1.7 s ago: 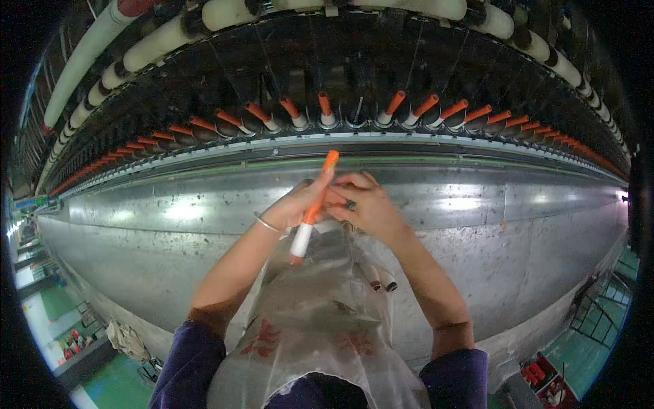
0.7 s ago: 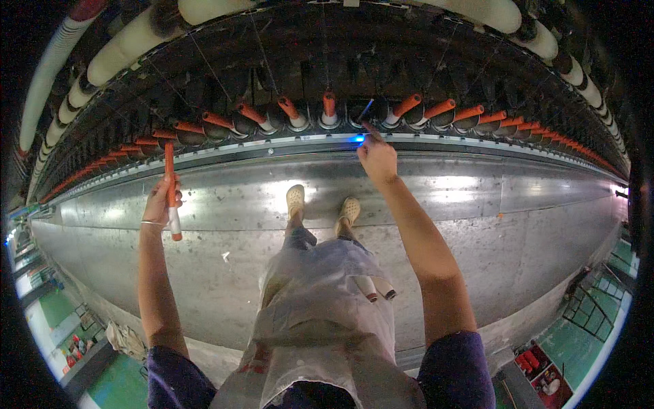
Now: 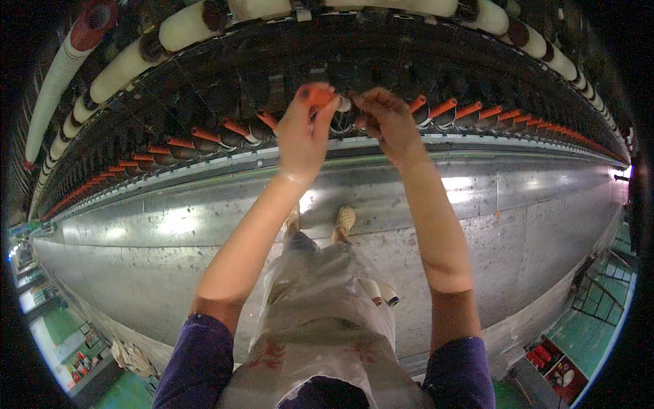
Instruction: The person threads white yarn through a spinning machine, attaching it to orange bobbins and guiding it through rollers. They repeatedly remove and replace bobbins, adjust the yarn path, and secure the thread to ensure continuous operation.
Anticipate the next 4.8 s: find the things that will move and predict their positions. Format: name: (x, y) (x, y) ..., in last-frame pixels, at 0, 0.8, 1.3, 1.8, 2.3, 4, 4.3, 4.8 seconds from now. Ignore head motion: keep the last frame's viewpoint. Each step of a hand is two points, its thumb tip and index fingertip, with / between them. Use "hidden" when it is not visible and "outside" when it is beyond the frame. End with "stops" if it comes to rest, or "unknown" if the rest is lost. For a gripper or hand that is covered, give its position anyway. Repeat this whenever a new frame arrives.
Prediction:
orange bobbin with white yarn: (324, 99) (385, 121) (385, 121) (385, 121) (385, 121) hidden hidden hidden
cream segmented clearer roller: (399, 4) (399, 4) (425, 153) (344, 71) outside (114, 82) stops
red roving tube: (57, 80) (57, 80) (57, 80) (57, 80) (57, 80) (71, 301) (96, 310) (69, 308)
left hand: (326, 109)/(319, 92) (349, 120)/(344, 107) (415, 177)/(460, 134) (375, 104)/(405, 78) (401, 87)/(420, 29) (55, 316)/(43, 280) (88, 321)/(78, 292) unknown
right hand: (358, 98)/(358, 99) (388, 97)/(391, 101) (374, 19)/(373, 2) outside (285, 342)/(282, 335) (213, 372)/(216, 367) (217, 379)/(208, 375) (81, 334)/(77, 324)

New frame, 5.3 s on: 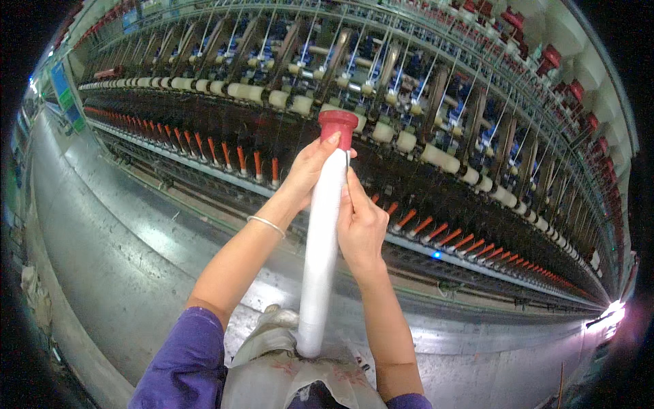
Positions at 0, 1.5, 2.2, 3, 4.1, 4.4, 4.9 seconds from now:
red roving tube: (324, 230) (338, 247) (291, 256) (238, 160) (298, 245) (331, 235) (339, 226)
white roving fiber wad: hidden (361, 229) (300, 313) (214, 248) (266, 145) (282, 153) (278, 139)
small fiber cutting blade: (347, 164) (350, 240) (343, 319) hidden hidden hidden hidden
left hand: (331, 132)/(350, 148) (347, 209)/(357, 209) (294, 299)/(289, 281) (221, 242)/(218, 212) (247, 129)/(259, 122) (270, 138)/(270, 134) (265, 136)/(272, 132)
right hand: (345, 193)/(351, 168) (348, 271)/(352, 249) (331, 339)/(328, 319) (238, 327)/(240, 320) (312, 261)/(302, 251) (342, 264)/(335, 244) (364, 259)/(352, 247)

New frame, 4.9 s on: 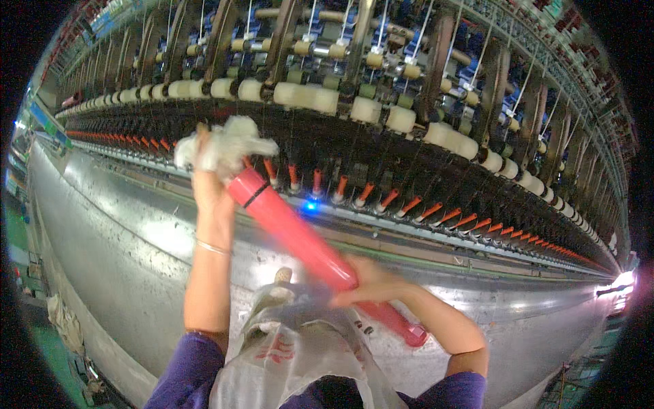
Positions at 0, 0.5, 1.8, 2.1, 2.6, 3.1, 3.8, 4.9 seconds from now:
red roving tube: (312, 251) (487, 114) (495, 113) stops
orange bobbin with white yarn: (317, 184) (317, 184) (257, 211) (251, 215) (255, 214) (252, 233) (250, 225) (234, 218)
left hand: (206, 148)/(217, 138) (298, 277)/(306, 278) (229, 168)/(242, 168) (219, 171)/(231, 176) (228, 188)/(239, 192) (262, 203)/(269, 207) (246, 185)/(259, 192) (224, 176)/(234, 190)
right hand: (341, 298)/(330, 275) (501, 123)/(511, 104) (291, 245)/(283, 251) (299, 235)/(299, 231) (266, 231)/(269, 226) (275, 236)/(277, 234) (260, 231)/(255, 234) (258, 124)/(262, 122)

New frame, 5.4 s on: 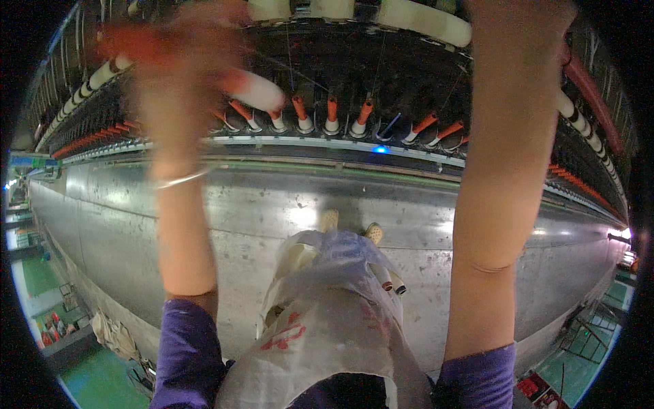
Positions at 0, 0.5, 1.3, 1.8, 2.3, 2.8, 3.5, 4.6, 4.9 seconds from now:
orange bobbin with white yarn: (199, 70) (183, 226) (180, 267) (262, 226) (277, 204) (285, 220) (296, 213) (318, 174) (327, 191)
left hand: (206, 28)/(214, 19) (182, 216)/(183, 209) (186, 266)/(174, 257) (237, 188)/(242, 193) (239, 179)/(260, 177) (277, 177)/(283, 178) (322, 199)/(318, 209) (300, 152)/(318, 150) (293, 161)/(305, 165)
right hand: outside (424, 61)/(414, 69) (341, 23)/(344, 21) (299, 221)/(298, 216) (303, 215)/(301, 211) (317, 192)/(313, 194) (405, 154)/(406, 154) (337, 197)/(342, 187) (343, 198)/(345, 194)

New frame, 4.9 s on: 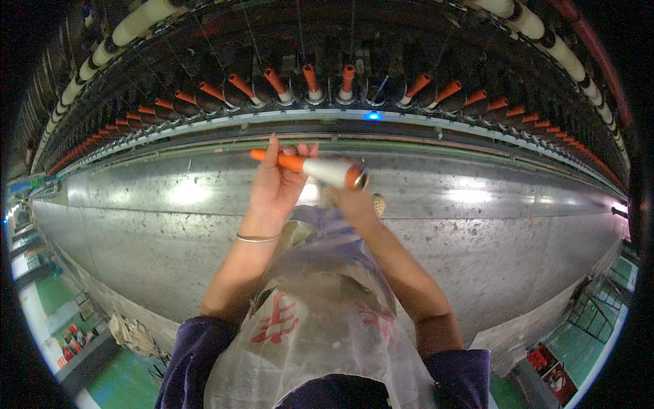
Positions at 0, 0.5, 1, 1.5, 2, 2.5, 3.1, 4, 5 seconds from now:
orange bobbin with white yarn: (310, 167) (306, 192) (181, 187) (188, 163) (386, 65) (380, 84) hidden hidden hidden
cream segmented clearer roller: outside outside outside outside outside outside (445, 88) outside hidden
left hand: (268, 138)/(281, 141) (315, 167)/(319, 183) (188, 166)/(193, 173) (190, 141)/(198, 145) (392, 67)/(378, 55) (385, 104)/(377, 96) (419, 104)/(446, 92) outside (485, 167)/(478, 162)
right hand: (328, 172)/(330, 168) (362, 134)/(364, 133) (380, 127)/(383, 122) (386, 110)/(387, 110) (467, 38)/(461, 38) outside (424, 50)/(422, 39) (487, 72)/(478, 72) (547, 262)/(546, 255)

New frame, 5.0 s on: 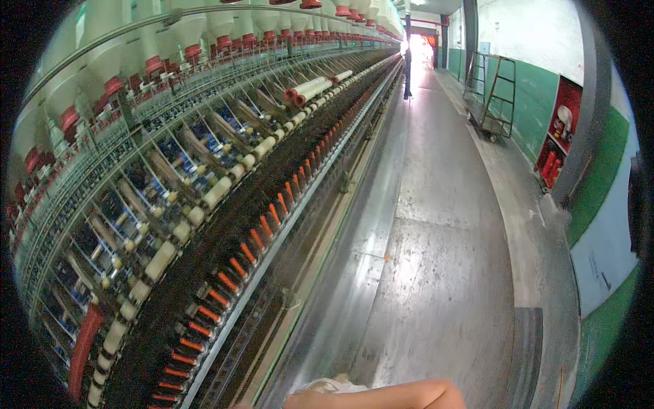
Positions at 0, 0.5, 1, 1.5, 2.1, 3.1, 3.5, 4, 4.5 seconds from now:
small fiber cutting blade: hidden hidden hidden hidden hidden (367, 104) (397, 139) hidden hidden
red roving tube: (310, 86) (310, 86) (315, 80) (322, 72) (360, 96) (386, 110) (387, 119) (397, 110) (390, 117)
left hand: (253, 383)/(250, 385) (366, 228)/(366, 227) (309, 101)/(304, 93) (313, 83)/(310, 75) (334, 88)/(327, 92) (353, 100)/(352, 106) (386, 128)/(382, 132) (386, 111)/(392, 116) (370, 115)/(363, 121)
right hand: outside (376, 244)/(369, 249) (364, 153)/(363, 158) (362, 88)/(360, 89) (363, 116)/(361, 118) (377, 111)/(369, 103) (407, 138)/(400, 138) (374, 105)/(372, 107) (383, 131)/(386, 136)

